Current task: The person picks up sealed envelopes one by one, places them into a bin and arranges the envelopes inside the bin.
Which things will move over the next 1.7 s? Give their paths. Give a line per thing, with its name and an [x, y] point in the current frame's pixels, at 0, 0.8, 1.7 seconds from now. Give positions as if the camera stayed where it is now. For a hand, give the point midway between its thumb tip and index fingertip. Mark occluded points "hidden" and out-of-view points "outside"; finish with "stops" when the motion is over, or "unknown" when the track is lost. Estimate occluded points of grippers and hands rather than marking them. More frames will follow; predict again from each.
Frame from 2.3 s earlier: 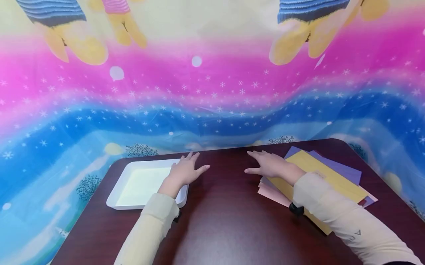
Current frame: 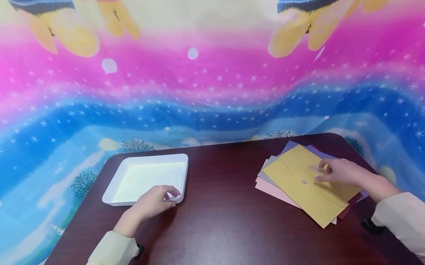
white plastic tray: [147, 179] [148, 179] [159, 178]
right hand: [319, 176] [322, 190] [323, 190]

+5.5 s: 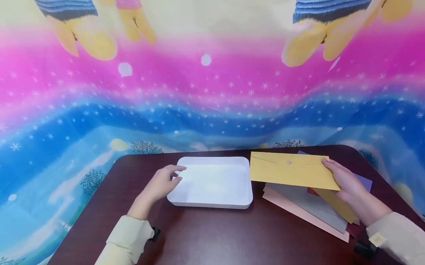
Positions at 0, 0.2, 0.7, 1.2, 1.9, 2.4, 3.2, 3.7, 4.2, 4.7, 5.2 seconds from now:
yellow envelope with small round seal: [292, 170] [282, 169] [254, 172] [231, 175] [215, 180] [211, 179] [212, 179] [210, 183] stops
left hand: [185, 174] [177, 172] [175, 173] stops
right hand: [325, 156] [313, 153] [282, 157] [258, 159] [241, 164] [240, 166] [244, 165] [240, 168] [239, 166] [246, 159] [268, 154]

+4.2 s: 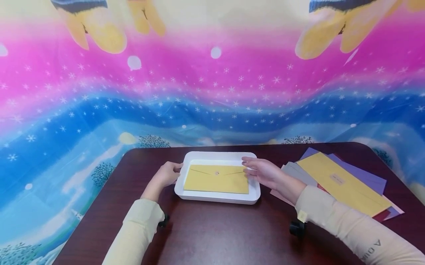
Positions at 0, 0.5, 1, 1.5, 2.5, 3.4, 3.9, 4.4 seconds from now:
right hand: [247, 162] [254, 155] [277, 151] [310, 160] [361, 190] unknown

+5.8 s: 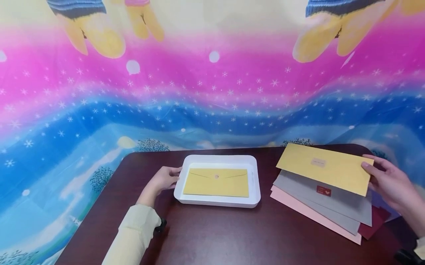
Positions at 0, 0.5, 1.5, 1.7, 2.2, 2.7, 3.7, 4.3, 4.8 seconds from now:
yellow envelope with rectangular sticker: [321, 171] [316, 166] [267, 161] [255, 166] [236, 170] [222, 173] [216, 177] stops

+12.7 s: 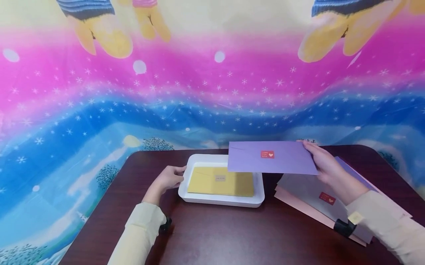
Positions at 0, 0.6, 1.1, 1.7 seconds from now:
purple envelope with red sticker: hidden [244, 164] [228, 172] [222, 174]

